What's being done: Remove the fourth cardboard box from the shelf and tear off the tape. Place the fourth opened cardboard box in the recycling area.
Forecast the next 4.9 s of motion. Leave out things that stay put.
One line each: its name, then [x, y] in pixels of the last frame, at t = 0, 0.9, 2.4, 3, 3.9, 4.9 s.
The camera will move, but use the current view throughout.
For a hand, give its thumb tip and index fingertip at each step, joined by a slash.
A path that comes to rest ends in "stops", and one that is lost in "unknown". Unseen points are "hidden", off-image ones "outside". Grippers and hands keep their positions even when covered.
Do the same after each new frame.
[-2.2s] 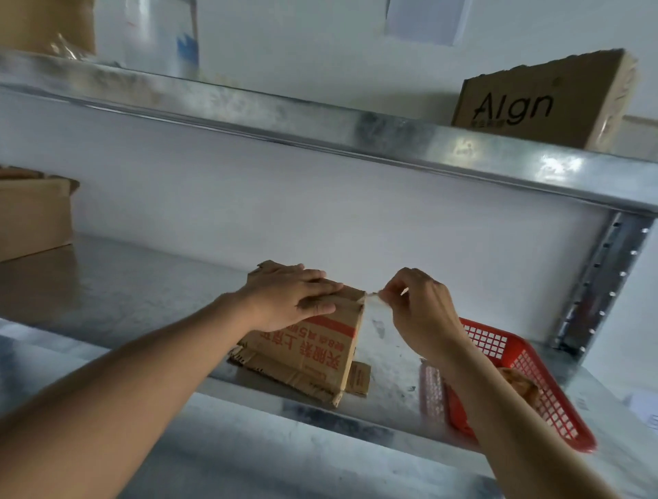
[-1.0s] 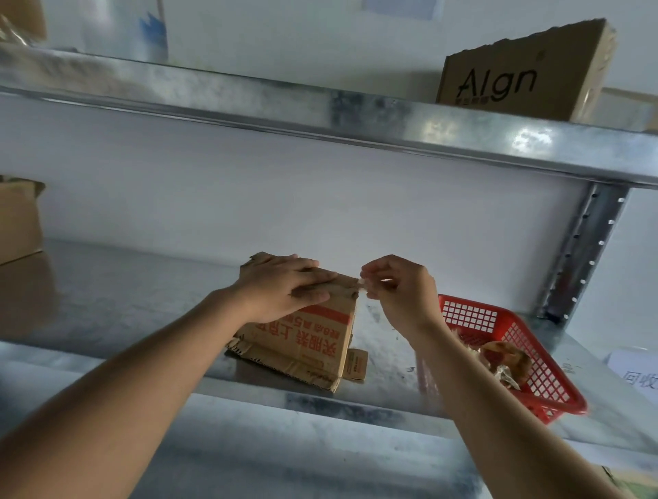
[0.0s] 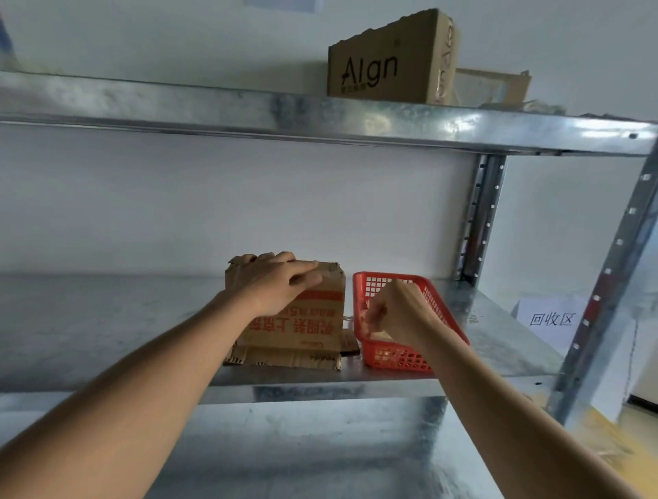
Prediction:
cardboard box with red print: [290, 317] [290, 315] [240, 298] [230, 292] [227, 300] [361, 363]
left hand: [321, 271]/[317, 258] [320, 270]/[317, 258] [206, 304]/[176, 232] [163, 293]/[178, 272] [180, 255]/[140, 236] [326, 332]/[318, 284]
right hand: [371, 322]/[366, 320] [355, 275]/[355, 260] [272, 304]/[305, 275] [314, 277]/[300, 289] [276, 300]/[311, 251] [438, 370]/[476, 329]

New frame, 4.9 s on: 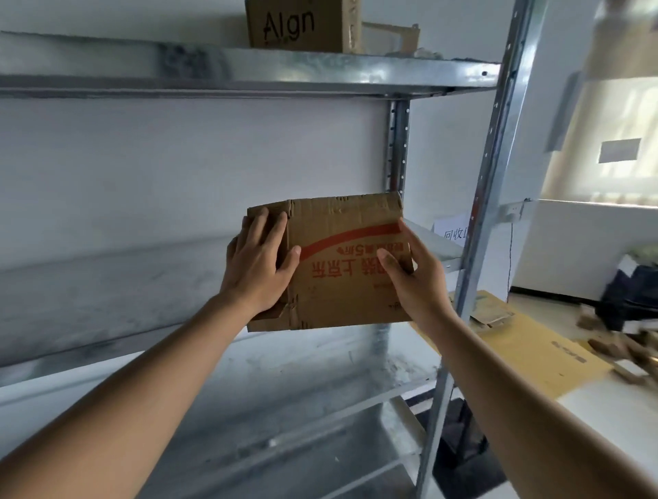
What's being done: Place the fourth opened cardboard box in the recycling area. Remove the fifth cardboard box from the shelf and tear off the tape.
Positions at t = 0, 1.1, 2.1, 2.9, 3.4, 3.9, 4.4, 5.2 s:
cardboard box with red print: [327, 262] [655, 425] [538, 333] [471, 312] [456, 321] [455, 324] [447, 325] [447, 325]
left hand: [296, 246]/[281, 214] [654, 385]/[624, 347] [524, 302]/[509, 289] [475, 300]/[460, 294] [460, 316]/[450, 304] [459, 319]/[449, 306] [473, 300]/[461, 291] [605, 252]/[577, 236]
right hand: [380, 251]/[400, 220] outside [574, 313]/[577, 303] [490, 292]/[488, 284] [474, 306]/[470, 295] [472, 316]/[459, 305] [483, 297]/[474, 292] [616, 248]/[581, 237]

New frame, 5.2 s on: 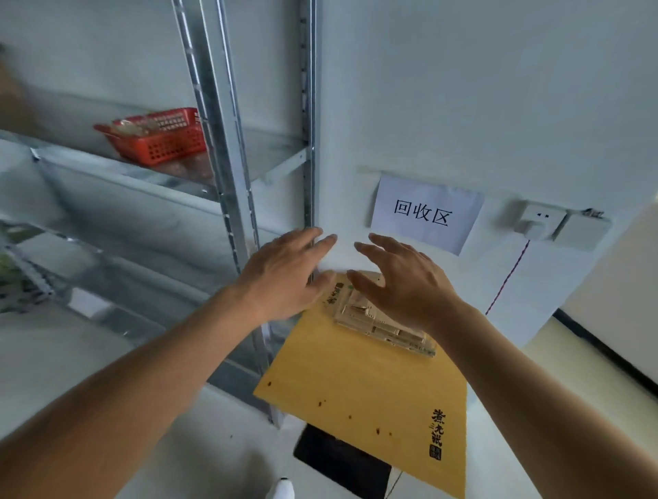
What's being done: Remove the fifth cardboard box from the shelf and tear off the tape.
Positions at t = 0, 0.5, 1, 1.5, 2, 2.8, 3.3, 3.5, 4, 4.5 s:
small plain cardboard box: hidden outside outside outside outside outside outside outside outside [3, 67]
left hand: [335, 268]/[334, 229] [89, 232]/[94, 185] outside outside outside outside outside outside outside outside
right hand: [349, 271]/[356, 238] [97, 223]/[131, 190] outside outside outside outside outside outside outside outside

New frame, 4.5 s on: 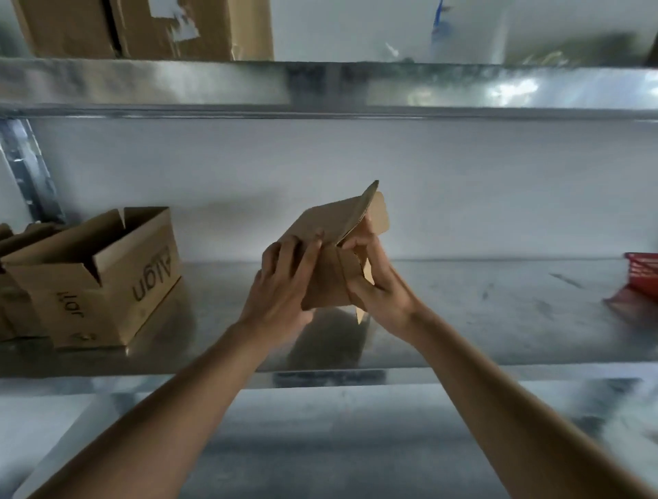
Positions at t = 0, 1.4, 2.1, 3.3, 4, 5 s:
small plain cardboard box: [331, 250] [499, 298] [501, 298] [505, 298] [514, 302] [511, 300]
strip of clear tape: hidden [561, 284] [561, 284] [624, 274] [628, 253] [598, 278]
left hand: [317, 320]/[313, 236] [531, 277]/[563, 269] [507, 265]/[534, 272] [531, 265]/[554, 274] [533, 265]/[543, 281] [538, 272]/[544, 259]
right hand: [355, 283]/[344, 256] [573, 300]/[570, 265] [571, 302]/[572, 299] [618, 268]/[614, 268] [614, 240]/[612, 244] [565, 291]/[557, 265]

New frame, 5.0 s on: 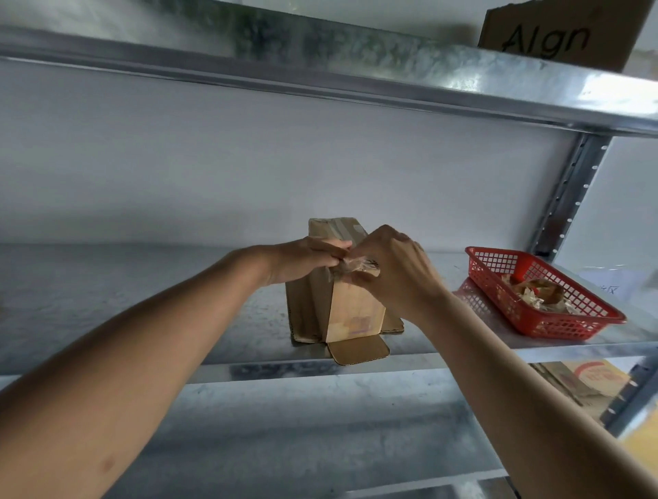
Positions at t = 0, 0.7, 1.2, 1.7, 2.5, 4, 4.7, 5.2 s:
small plain cardboard box: [342, 290] [329, 290] [346, 283] [382, 291] [472, 284] [426, 277] [376, 281] [377, 285]
strip of clear tape: [355, 266] [326, 274] [374, 274] [422, 273] [551, 293] hidden hidden hidden
left hand: [336, 260]/[353, 247] [338, 260]/[362, 254] [353, 254]/[375, 252] [406, 271]/[410, 259] [486, 258]/[493, 251] [441, 241]/[435, 249] [387, 241]/[379, 238] [383, 246]/[368, 237]
right hand: [340, 280]/[341, 253] [349, 283]/[340, 283] [374, 288]/[393, 256] [424, 257]/[422, 252] [540, 286]/[534, 289] [454, 274]/[443, 241] [410, 271]/[396, 238] [413, 290]/[415, 273]

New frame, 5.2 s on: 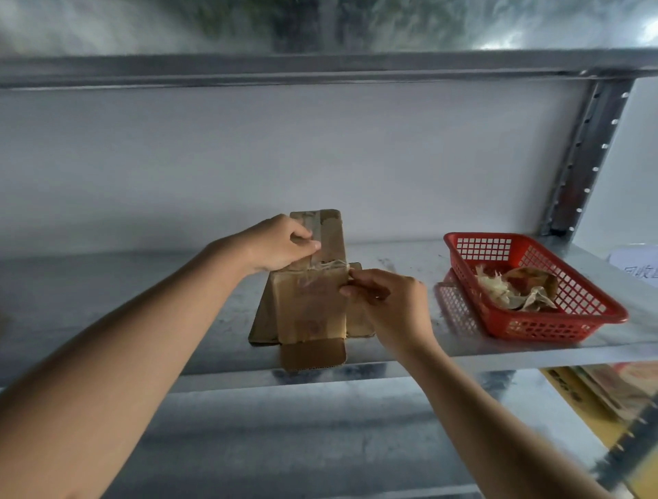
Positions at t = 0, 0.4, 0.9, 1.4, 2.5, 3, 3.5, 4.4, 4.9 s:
small plain cardboard box: [311, 288] [309, 288] [312, 288] [314, 289] [331, 282] [325, 284] [344, 279] [416, 282] [417, 283]
strip of clear tape: [324, 274] [315, 276] [314, 276] [285, 275] [332, 254] [299, 273] [404, 245] [514, 282] hidden
left hand: [318, 243]/[312, 234] [310, 242]/[299, 252] [312, 243]/[303, 262] [317, 240]/[289, 244] [338, 240]/[349, 240] [335, 240]/[339, 229] [372, 274]/[369, 233] [440, 273]/[444, 236] [441, 275]/[444, 237]
right hand: [345, 292]/[348, 273] [349, 280]/[346, 270] [362, 269]/[355, 277] [340, 260]/[332, 266] [354, 249]/[344, 238] [342, 268]/[327, 277] [406, 242]/[402, 237] [507, 290]/[501, 275] [490, 297]/[494, 267]

